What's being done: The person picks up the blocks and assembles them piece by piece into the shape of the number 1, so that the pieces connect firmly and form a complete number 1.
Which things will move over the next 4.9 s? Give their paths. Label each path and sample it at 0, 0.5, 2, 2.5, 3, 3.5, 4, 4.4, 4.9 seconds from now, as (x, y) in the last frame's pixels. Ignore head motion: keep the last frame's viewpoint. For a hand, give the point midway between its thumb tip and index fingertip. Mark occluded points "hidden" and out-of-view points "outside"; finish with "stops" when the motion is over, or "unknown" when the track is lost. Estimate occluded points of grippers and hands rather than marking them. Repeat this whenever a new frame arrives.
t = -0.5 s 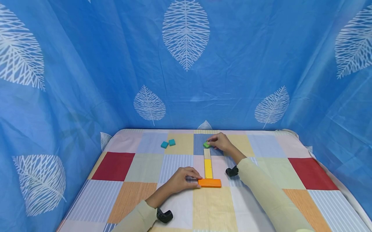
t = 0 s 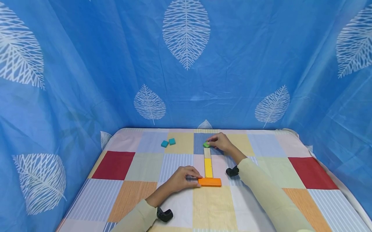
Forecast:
left hand: (203, 183) (203, 183) (203, 182) (201, 175) (190, 162) (177, 148) (165, 142) stops

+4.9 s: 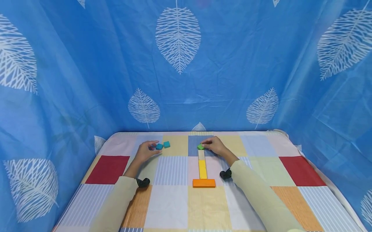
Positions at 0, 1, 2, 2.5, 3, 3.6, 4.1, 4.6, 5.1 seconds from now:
small teal block: (159, 147) (159, 147) (162, 148) (170, 149) (177, 150) (183, 149) (187, 148) (191, 148) (194, 147)
left hand: (160, 147) (160, 147) (163, 149) (171, 150) (179, 151) (185, 149) (189, 149) (193, 148) (196, 148)

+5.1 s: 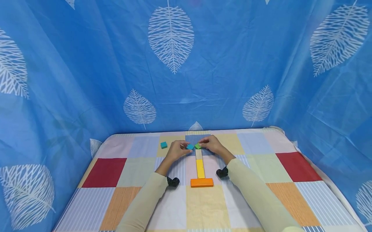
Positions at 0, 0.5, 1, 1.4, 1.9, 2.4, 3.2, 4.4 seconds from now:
left hand: (192, 148) (193, 148) (194, 149) (194, 149) (194, 149) (193, 150) (193, 150) (177, 143)

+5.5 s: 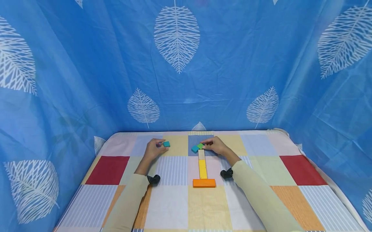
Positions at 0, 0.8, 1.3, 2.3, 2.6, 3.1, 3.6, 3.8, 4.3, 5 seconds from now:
small teal block: (166, 144) (167, 144) (170, 146) (181, 149) (184, 150) (188, 151) (190, 152) stops
left hand: (167, 145) (167, 145) (170, 147) (181, 150) (184, 151) (189, 152) (192, 154) stops

